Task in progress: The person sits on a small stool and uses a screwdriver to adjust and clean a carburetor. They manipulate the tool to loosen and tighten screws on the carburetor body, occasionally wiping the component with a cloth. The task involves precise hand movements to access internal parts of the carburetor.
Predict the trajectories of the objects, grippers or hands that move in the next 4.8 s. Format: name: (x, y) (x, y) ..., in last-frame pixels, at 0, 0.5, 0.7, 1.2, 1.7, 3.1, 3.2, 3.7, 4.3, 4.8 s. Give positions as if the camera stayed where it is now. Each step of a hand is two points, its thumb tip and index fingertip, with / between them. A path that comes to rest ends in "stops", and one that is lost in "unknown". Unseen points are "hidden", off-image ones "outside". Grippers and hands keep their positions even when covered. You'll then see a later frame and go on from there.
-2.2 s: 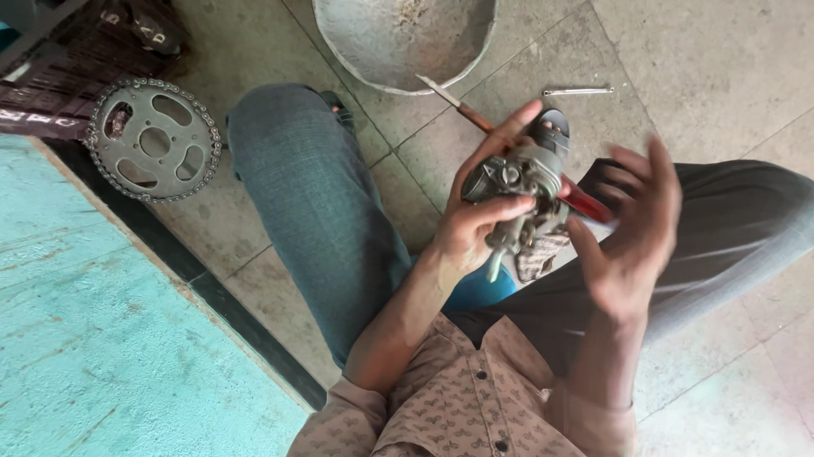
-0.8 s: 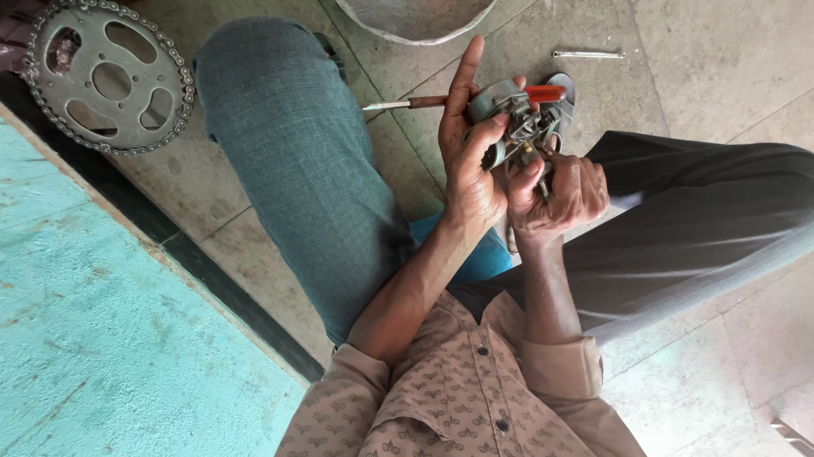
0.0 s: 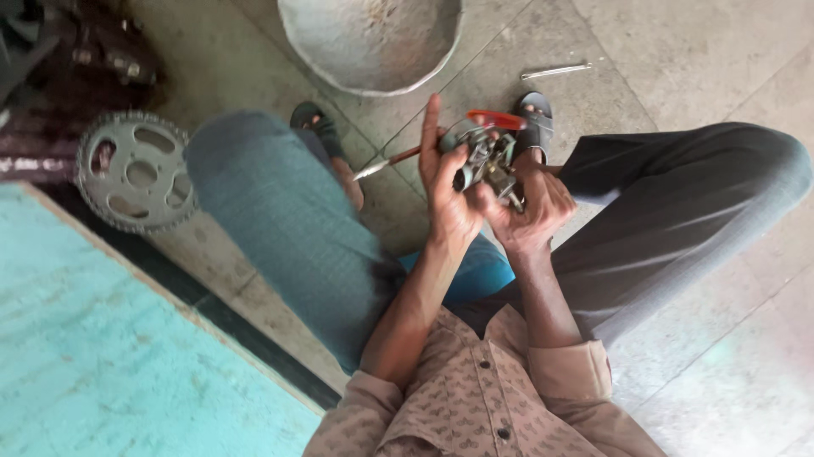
metal carburetor: (483, 157) (475, 151) (475, 153) (476, 155) (490, 180) (511, 307) (500, 313) (495, 317) (495, 307) (497, 307)
red T-handle screwdriver: (417, 151) (412, 152) (411, 154) (410, 153) (478, 137) (564, 259) (546, 275) (641, 157) (600, 194) (592, 192)
left hand: (467, 151)/(437, 97) (463, 151)/(430, 97) (465, 151)/(432, 96) (465, 156)/(433, 98) (473, 181)/(471, 92) (506, 334)/(582, 285) (495, 347)/(577, 302) (487, 374)/(566, 318) (501, 361)/(564, 309) (501, 365)/(566, 308)
right hand: (488, 176)/(519, 162) (497, 168)/(514, 195) (500, 166)/(512, 193) (495, 175)/(508, 191) (556, 203)/(540, 202) (683, 85)/(668, 87) (700, 89)/(679, 91) (646, 137)/(635, 135) (616, 158)/(617, 152) (599, 161)/(598, 144)

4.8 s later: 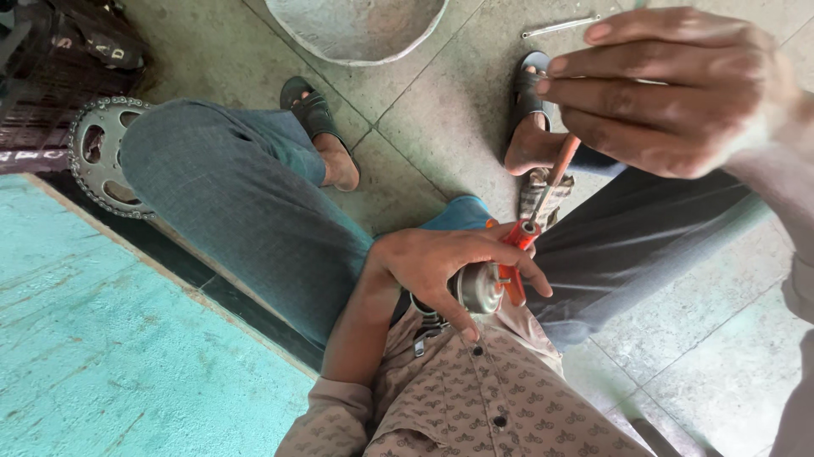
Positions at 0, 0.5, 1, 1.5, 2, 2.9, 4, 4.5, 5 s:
metal carburetor: (468, 289) (470, 280) (477, 259) (479, 265) (492, 292) (487, 274) (452, 222) (454, 165) (413, 152)
red T-handle screwdriver: (562, 163) (536, 173) (506, 177) (497, 130) (511, 151) (483, 167) (485, 164) (517, 151) (514, 224)
left hand: (470, 350)/(542, 289) (475, 337)/(535, 275) (501, 308)/(536, 241) (508, 309)/(529, 240) (521, 277)/(529, 251) (488, 222)/(489, 217) (402, 154)/(419, 131) (453, 186)/(437, 107) (412, 172)/(394, 103)
right hand: (566, 126)/(562, 107) (533, 139)/(532, 125) (492, 116)/(524, 122) (480, 128)/(482, 111) (493, 93)/(484, 100) (458, 142)/(458, 148) (495, 245)/(462, 164) (479, 207)/(501, 142) (551, 194)/(488, 176)

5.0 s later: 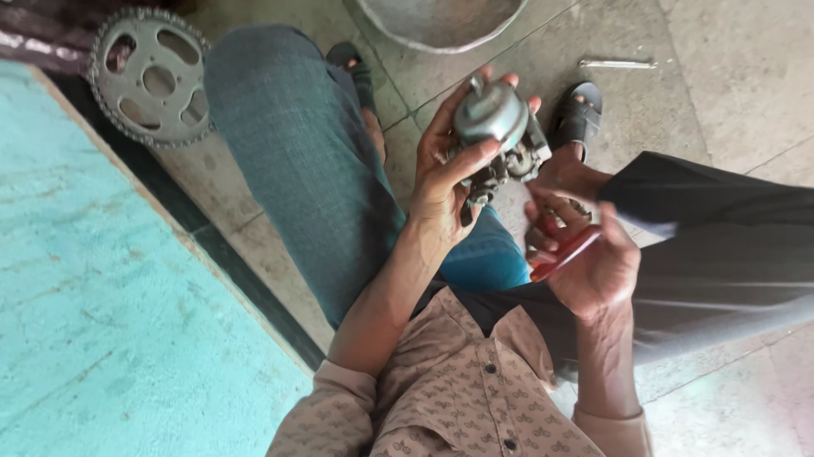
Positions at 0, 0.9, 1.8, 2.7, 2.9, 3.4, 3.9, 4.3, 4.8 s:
metal carburetor: (493, 133) (454, 124) (455, 128) (439, 178) (447, 182) (445, 186) (443, 184) stops
red T-handle screwdriver: (557, 235) (588, 288) (581, 278) (572, 342) (574, 350) (576, 351) (577, 331) (587, 346) (605, 360)
left hand: (492, 153)/(485, 79) (479, 149)/(437, 87) (480, 151)/(437, 89) (488, 186)/(452, 135) (487, 185)/(457, 138) (489, 185)/(454, 142) (489, 185)/(457, 141) (486, 181)/(455, 140) (492, 208)/(447, 137)
right hand: (609, 214)/(540, 182) (611, 327)/(627, 313) (603, 315)/(612, 295) (631, 402)/(600, 374) (607, 421)/(601, 371) (602, 406)/(602, 360) (625, 395)/(605, 352) (631, 387)/(598, 378) (659, 374)/(621, 361)

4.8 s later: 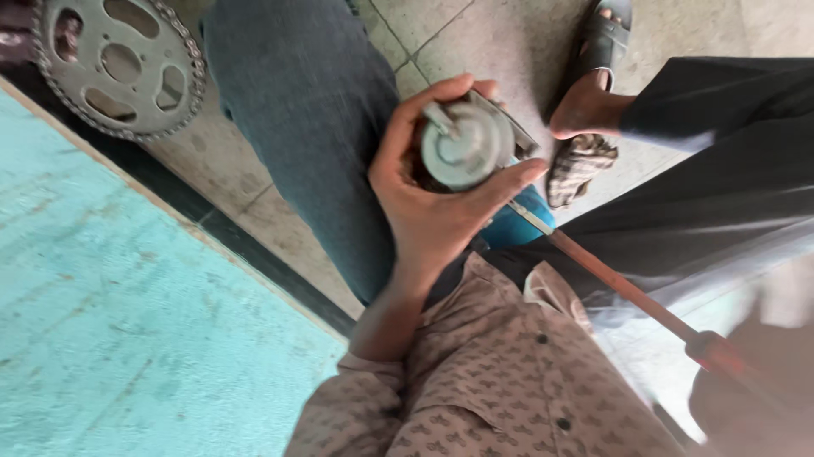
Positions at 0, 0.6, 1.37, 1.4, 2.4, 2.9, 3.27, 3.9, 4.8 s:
metal carburetor: (466, 145) (453, 138) (452, 148) (454, 147) (510, 131) (496, 107) (489, 119) (477, 119) (476, 125)
red T-handle screwdriver: (649, 305) (642, 286) (646, 289) (646, 286) (809, 287) (670, 282) (658, 290) (656, 285) (635, 268)
left hand: (530, 170)/(467, 91) (509, 150)/(456, 99) (512, 139)/(473, 99) (511, 138)/(473, 99) (528, 138)/(524, 49) (528, 106)/(496, 55) (533, 121)/(505, 80) (527, 121)/(502, 86) (527, 123)/(506, 97)
right hand: (711, 314)/(666, 303) (728, 306)/(715, 277) (689, 338)/(681, 323) (688, 336)/(680, 319) (799, 351)/(813, 301) (690, 328)/(711, 300) (674, 316)/(709, 300) (678, 322)/(712, 297) (664, 315)/(673, 282)

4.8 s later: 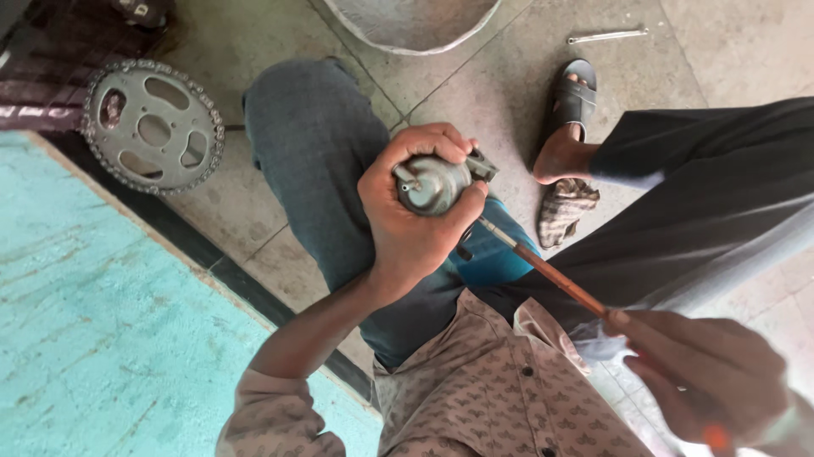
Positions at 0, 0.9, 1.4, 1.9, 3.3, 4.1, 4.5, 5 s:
metal carburetor: (435, 184) (443, 173) (489, 206) (633, 236) (411, 111) (410, 114) (432, 105) (409, 104)
red T-handle screwdriver: (591, 303) (591, 280) (662, 195) (637, 107) (506, 262) (508, 259) (519, 254) (512, 265)
left hand: (479, 182)/(456, 163) (481, 172)/(465, 152) (535, 209)/(514, 163) (648, 267)/(697, 267) (355, 103)/(395, 46) (399, 101)/(364, 51) (425, 102)/(400, 37) (400, 101)/(375, 50)
right hand: (620, 347)/(623, 316) (620, 318)/(605, 273) (653, 279)/(634, 223) (628, 285)/(617, 154) (525, 308)/(549, 290) (533, 304)/(524, 257) (561, 298)/(533, 255) (546, 306)/(528, 257)

